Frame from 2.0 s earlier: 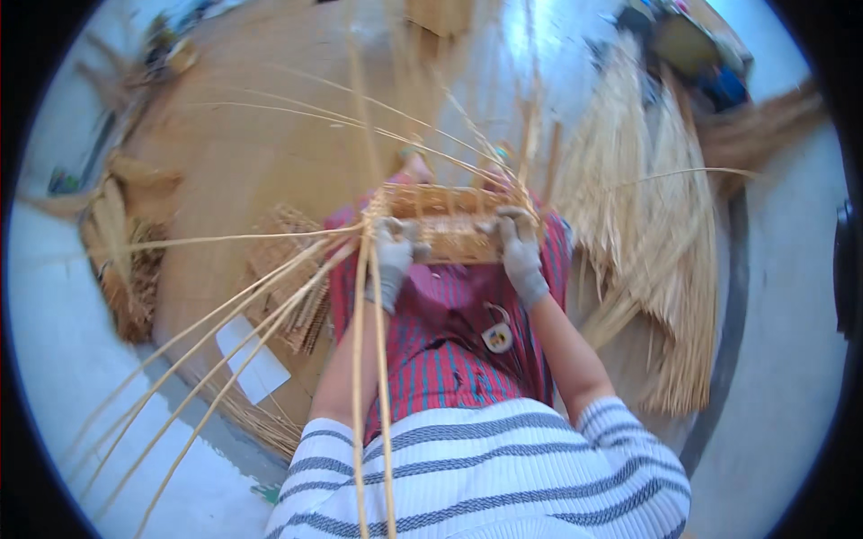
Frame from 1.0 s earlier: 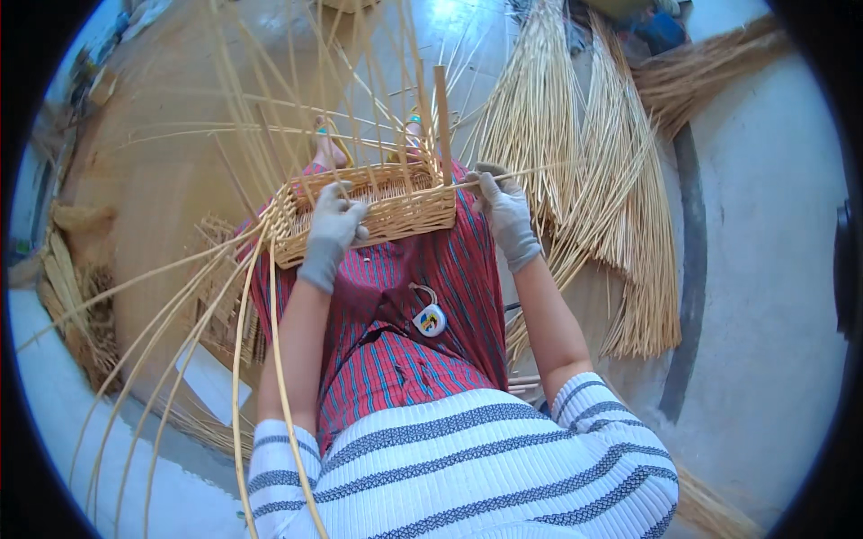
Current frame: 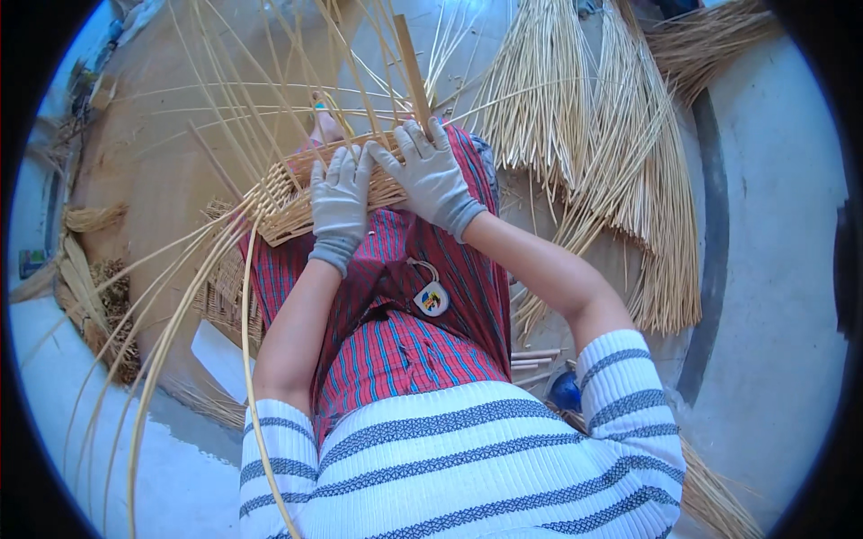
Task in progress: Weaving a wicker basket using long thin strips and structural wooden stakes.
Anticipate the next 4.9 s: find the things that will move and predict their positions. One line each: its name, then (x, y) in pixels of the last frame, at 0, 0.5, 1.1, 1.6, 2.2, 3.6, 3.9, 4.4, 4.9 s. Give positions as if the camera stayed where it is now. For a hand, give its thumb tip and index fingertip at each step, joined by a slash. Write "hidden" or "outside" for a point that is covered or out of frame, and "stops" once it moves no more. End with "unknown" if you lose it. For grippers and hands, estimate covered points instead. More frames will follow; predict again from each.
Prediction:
partly woven rectangular wicker basket: (330, 186) (341, 192) (342, 186) (340, 190) (337, 187) (333, 187) (347, 181) (338, 183) (344, 187)
long thin wicker strip: (479, 106) (494, 114) (527, 56) (535, 113) (553, 63) hidden (582, 135) (486, 205) (486, 205)
left hand: (367, 191)/(368, 142) (375, 210)/(370, 163) (428, 201)/(420, 156) (435, 199)/(404, 147) (439, 173)/(406, 125) (430, 196)/(408, 147) (439, 240)/(440, 210) (369, 223)/(356, 197) (362, 236)/(347, 179)
right hand: (393, 188)/(370, 144) (392, 190)/(383, 160) (478, 99)/(451, 116) (533, 118)/(495, 124) (515, 95)/(499, 93) (396, 184)/(382, 174) (511, 187)/(494, 176) (425, 152)/(419, 135) (432, 144)/(435, 147)

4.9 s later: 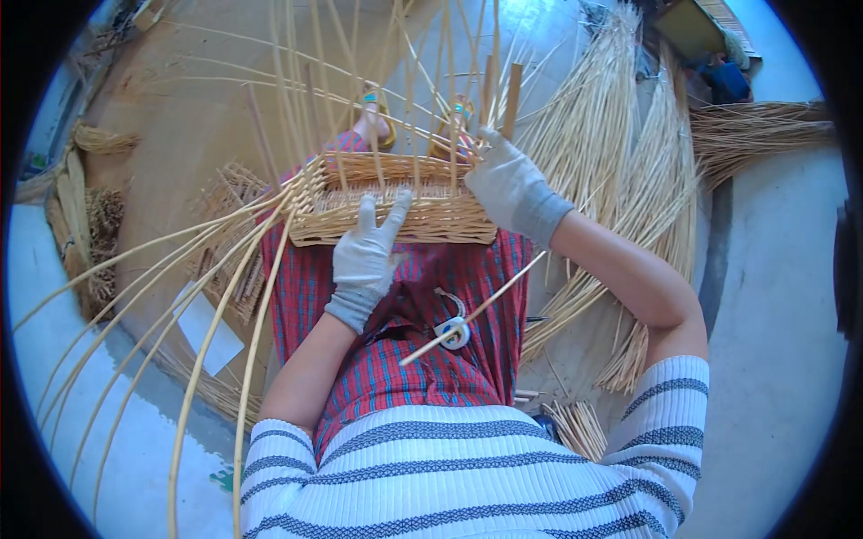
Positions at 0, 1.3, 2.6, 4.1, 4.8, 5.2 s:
partly woven rectangular wicker basket: (391, 198) (391, 201) (354, 212) (373, 208) (378, 206) (394, 204)
left hand: (397, 253)/(401, 194) (387, 231)/(391, 202) (223, 341)/(221, 340) (386, 244)/(391, 196) (389, 238)/(387, 197) (410, 238)/(400, 197)
right hand: (493, 185)/(494, 188) (363, 252)/(366, 246) (525, 292)/(528, 286) (496, 309)/(496, 309) (512, 315)/(511, 310) (509, 369)/(519, 370)

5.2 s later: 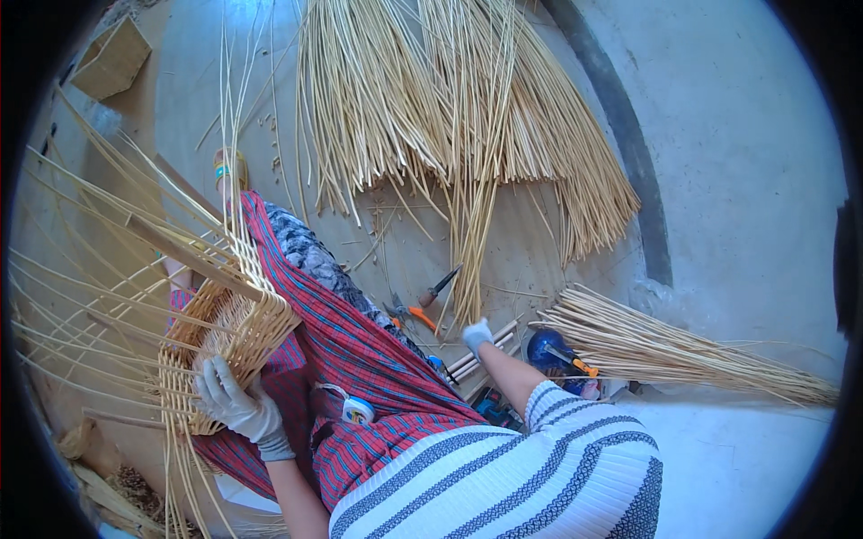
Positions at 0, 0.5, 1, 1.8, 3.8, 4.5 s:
partly woven rectangular wicker basket: (227, 348) (227, 341) (214, 356) (212, 367) (211, 379) (219, 359)
long thin wicker strip: hidden (382, 149) (421, 266) (311, 172) (218, 408) (177, 172)
left hand: (256, 370)/(215, 358) (260, 375)/(216, 359) (318, 396)/(313, 392) (212, 335)/(193, 318) (216, 348)/(205, 318) (196, 216)/(185, 190)
right hand: (470, 320)/(481, 310) (381, 239)/(389, 222) (364, 338)/(364, 325) (283, 211)/(292, 207) (209, 376)/(196, 358) (235, 262)/(247, 247)

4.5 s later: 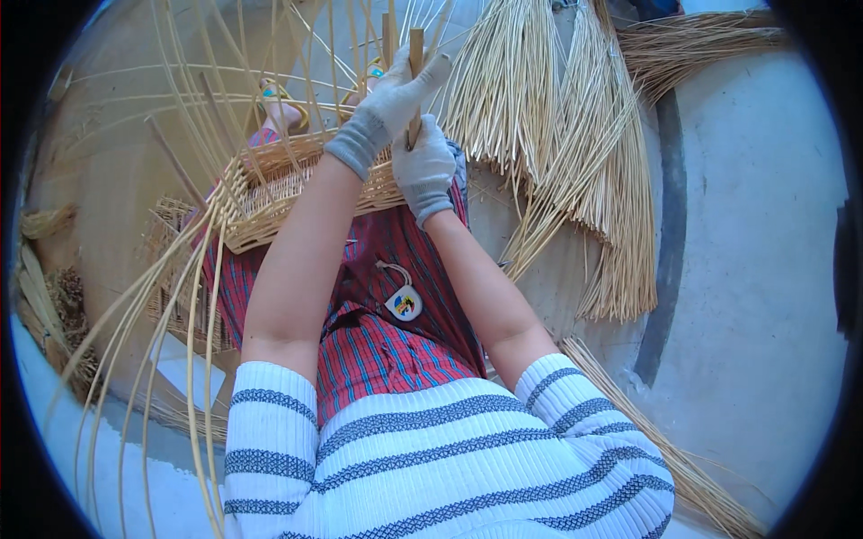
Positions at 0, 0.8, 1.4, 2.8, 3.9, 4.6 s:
partly woven rectangular wicker basket: (307, 189) (309, 182) (320, 174) (311, 172) (311, 172) (317, 176)
long thin wicker strip: hidden hidden (242, 416) (464, 129) (477, 43) (460, 179)
left hand: (435, 67)/(422, 49) (325, 191)/(335, 164) (266, 253)/(249, 246) (243, 245)/(233, 239) (249, 236)/(243, 228) (309, 183)/(296, 186)
right hand: (395, 126)/(412, 124) (360, 165)/(375, 150) (409, 328)/(400, 318) (347, 175)/(344, 169) (367, 150)/(371, 128) (364, 149)/(348, 150)

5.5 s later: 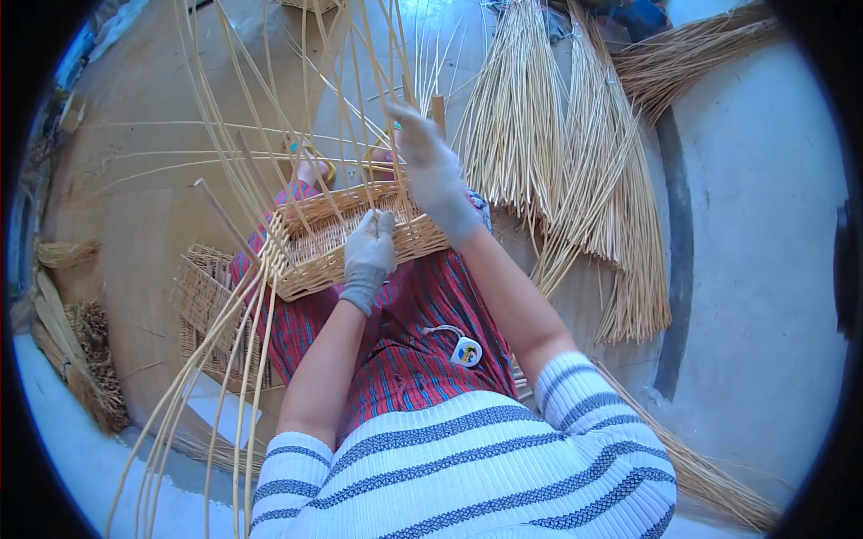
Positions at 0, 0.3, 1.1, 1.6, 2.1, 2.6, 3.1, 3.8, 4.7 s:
long thin wicker strip: (384, 115) (417, 127) (535, 184) (564, 199) stops
long thin wicker strip: hidden hidden hidden (265, 402) (392, 283) (537, 155) (574, 140) (323, 104) (455, 99)
left hand: (390, 217)/(390, 225) (383, 218)/(383, 227) (379, 238)/(362, 236) (280, 312)/(278, 307) (232, 335)/(230, 318) (311, 251)/(308, 251) (317, 244)/(305, 253) (365, 219)/(365, 231) (412, 208)/(411, 214)
right hand: (412, 156)/(412, 121) (440, 205)/(447, 176) (431, 236)/(422, 220) (263, 409)/(237, 406) (277, 268)/(258, 254) (358, 215)/(358, 203) (404, 195)/(396, 189) (358, 149)/(350, 128) (463, 158)/(470, 137)

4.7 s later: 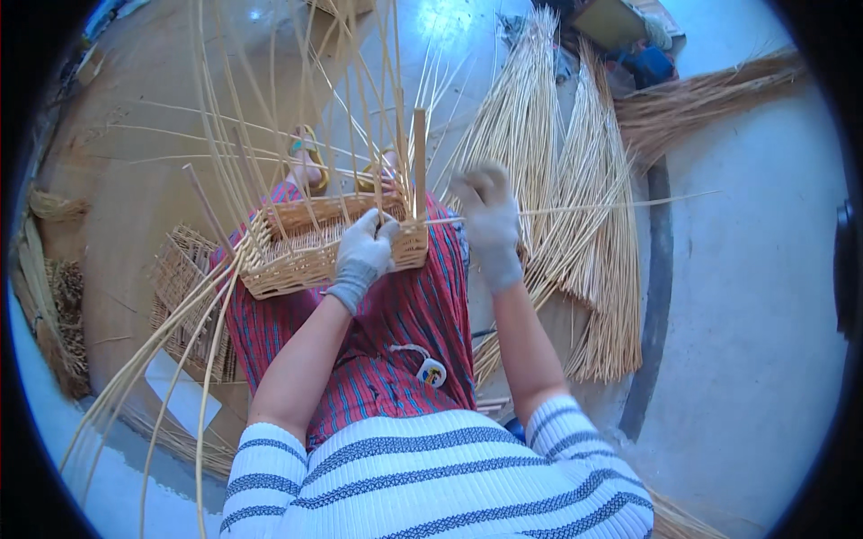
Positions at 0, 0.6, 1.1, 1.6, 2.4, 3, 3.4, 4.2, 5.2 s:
partly woven rectangular wicker basket: (332, 243) (325, 244) (334, 244) (331, 247) (339, 244) (349, 236) (341, 241) (330, 235) (326, 234)
long thin wicker strip: (451, 120) (557, 148) (296, 251) (347, 178) (462, 55) hidden hidden hidden hidden
long thin wicker strip: hidden hidden hidden hidden hidden hidden (224, 440) (482, 221) (484, 198)
left hand: (394, 222)/(393, 228) (421, 250)/(411, 194) (324, 215)/(342, 214) (391, 235)/(380, 194) (423, 97)/(436, 86) (267, 304)/(269, 298) (242, 332)/(232, 306) (270, 277)/(242, 254) (266, 278)/(247, 265)
right hand: (450, 179)/(459, 160) (525, 183)/(508, 170) (402, 225)/(422, 196) (415, 205)/(429, 203) (421, 202)/(437, 206) (437, 200)/(455, 213) (250, 434)/(232, 412) (363, 238)/(358, 234) (393, 227)/(391, 218)

